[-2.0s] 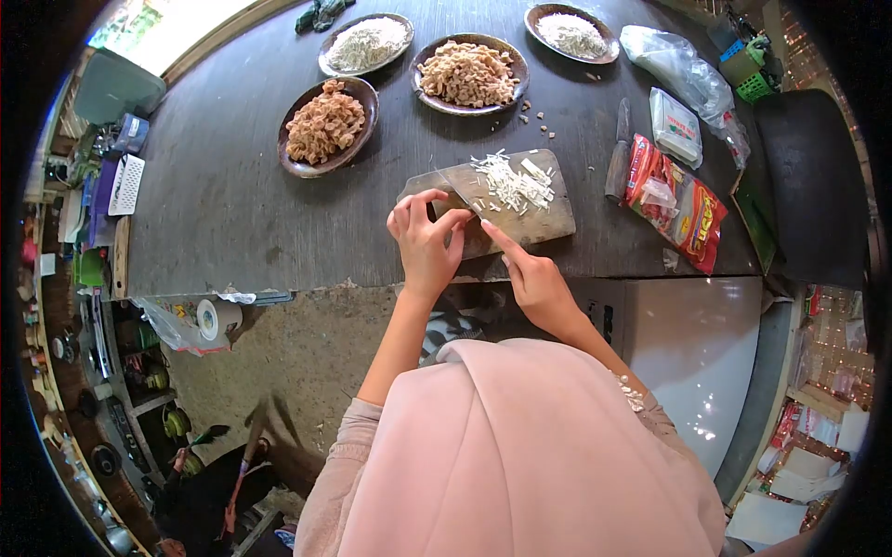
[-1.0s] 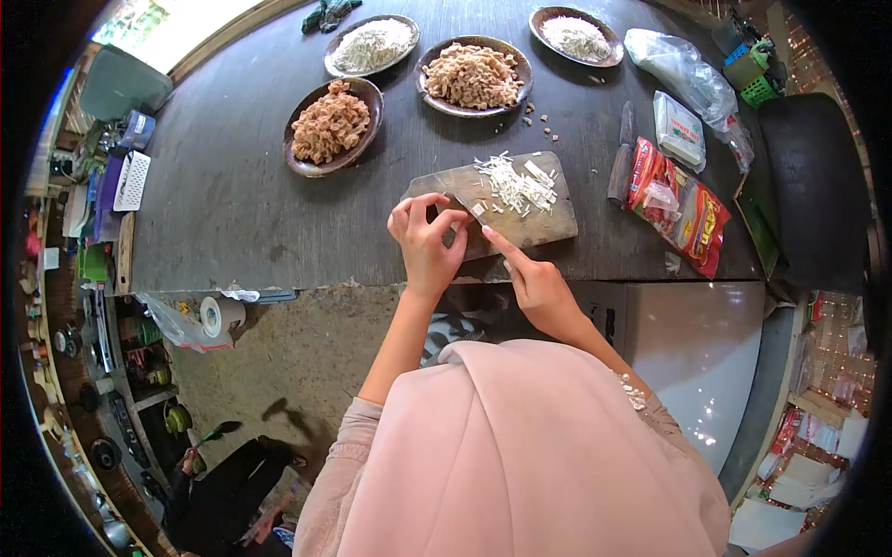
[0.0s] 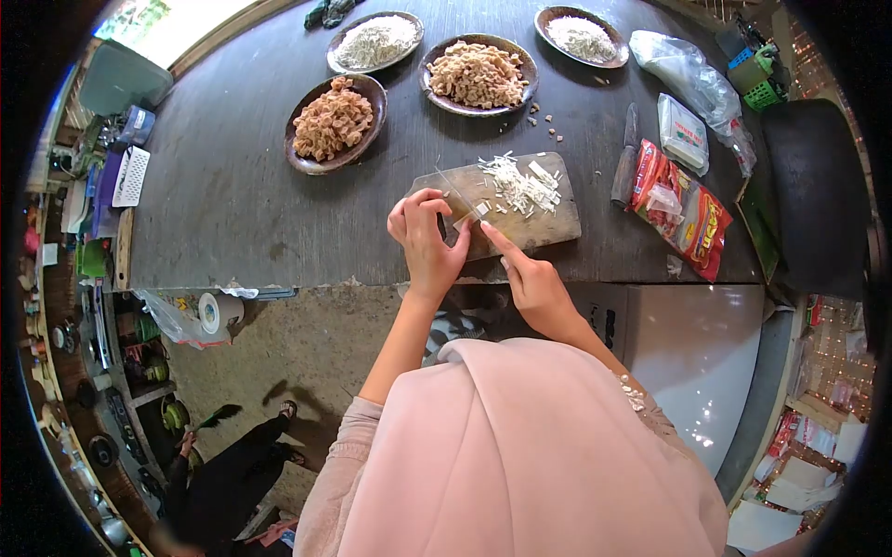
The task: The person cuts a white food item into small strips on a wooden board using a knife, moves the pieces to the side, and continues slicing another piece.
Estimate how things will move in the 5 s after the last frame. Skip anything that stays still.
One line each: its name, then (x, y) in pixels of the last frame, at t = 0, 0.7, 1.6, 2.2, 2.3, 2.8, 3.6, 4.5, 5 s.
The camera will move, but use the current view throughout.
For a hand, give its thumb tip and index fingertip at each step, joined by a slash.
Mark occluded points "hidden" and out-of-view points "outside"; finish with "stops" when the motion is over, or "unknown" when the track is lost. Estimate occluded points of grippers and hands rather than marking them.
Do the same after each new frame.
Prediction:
left hand: (466, 223)/(447, 211) (465, 224)/(445, 208) (464, 223)/(443, 206) (451, 226)/(414, 195) unknown

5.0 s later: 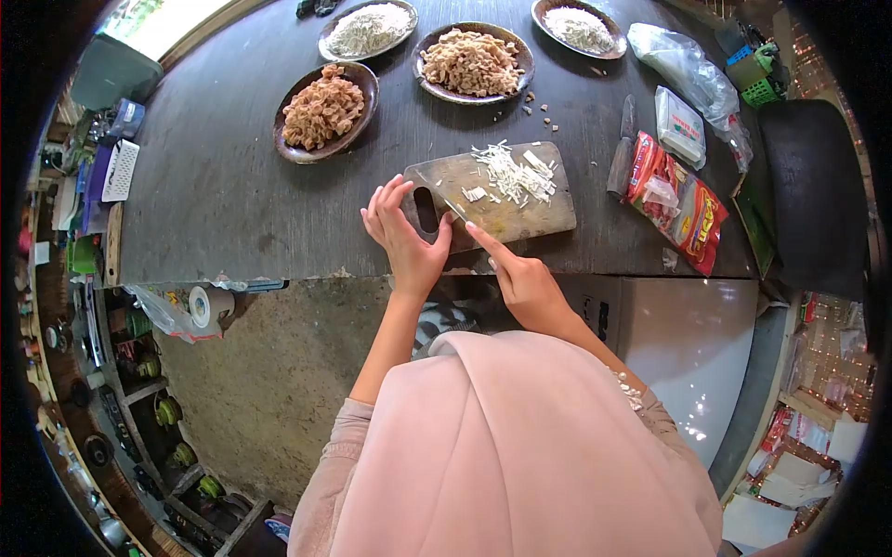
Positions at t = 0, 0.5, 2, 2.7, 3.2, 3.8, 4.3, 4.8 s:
green-handled knife: (463, 220) (463, 206) (504, 214) (484, 236) (480, 236) (478, 229) (471, 218) (469, 223)
right hand: (492, 264)/(473, 221) (490, 253)/(475, 207) (518, 267)/(527, 235) (505, 270)/(521, 272) (501, 267)/(519, 266) (499, 260)/(516, 263) (490, 253)/(507, 256) unknown

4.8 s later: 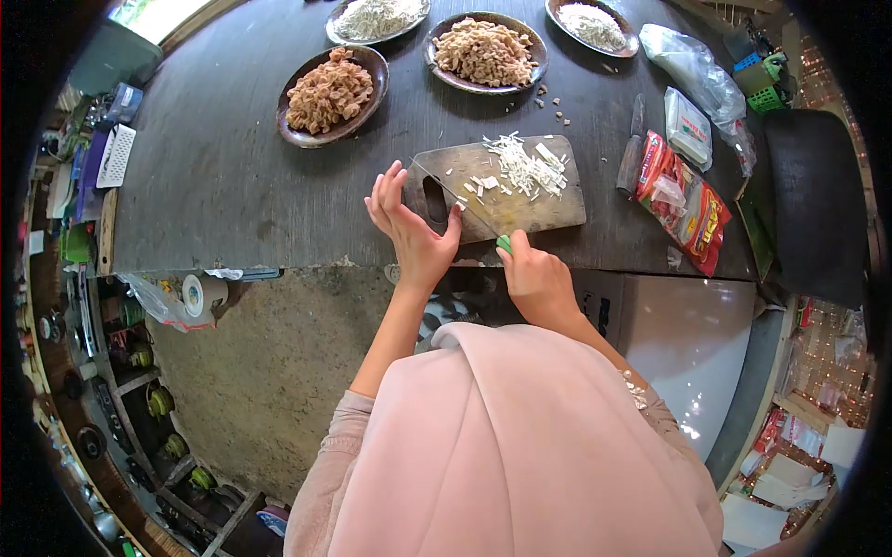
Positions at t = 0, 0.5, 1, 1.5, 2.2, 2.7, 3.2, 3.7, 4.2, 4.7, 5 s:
green-handled knife: (479, 214) (477, 219) (480, 219) (522, 218) (597, 210) (598, 213) (596, 218) (598, 215) (589, 209) (555, 227) (511, 228)
long white food strip: (551, 157) (551, 157) (551, 157) (551, 157) (551, 157) (551, 157) (551, 157) (553, 144) (506, 157) (449, 177) (417, 196)
small white food slices: (482, 184) (482, 184) (482, 184) (503, 182) (493, 179) stops
left hand: (454, 207)/(401, 170) (454, 209)/(403, 170) (449, 211)/(400, 173) (461, 192)/(451, 167) (493, 183)/(488, 172) (500, 185)/(497, 175) (539, 153)/(544, 142) (541, 145)/(542, 139) (523, 154)/(520, 146) (438, 184)/(429, 183) (411, 203)/(404, 200)

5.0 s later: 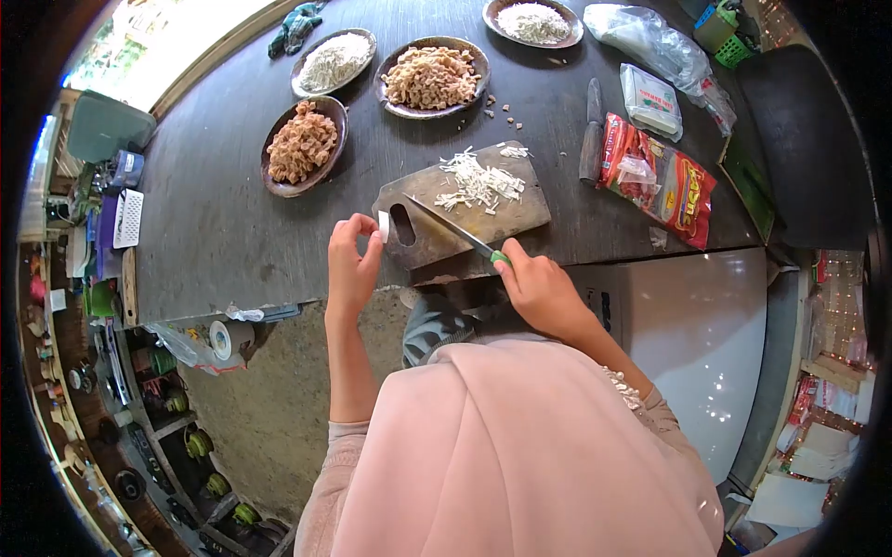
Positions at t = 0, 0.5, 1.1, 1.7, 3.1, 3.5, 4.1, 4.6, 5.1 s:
green-handled knife: (471, 240) (499, 222) (496, 226) (485, 222) (463, 218) (464, 217) (460, 219) stops
long white food strip: (383, 226) (425, 218) (440, 214) (439, 218) (442, 213) stops
small white food slices: (452, 199) (479, 185) stops
left hand: (377, 233)/(372, 231) (421, 234)/(412, 237) (425, 234)/(423, 220) (423, 227)/(377, 198) (431, 223)/(376, 194) stops
right hand: (501, 261)/(513, 260) (522, 248)/(532, 250) (519, 255)/(531, 253) (503, 251)/(519, 255) (484, 244)/(502, 246) (483, 245)/(501, 247) stops

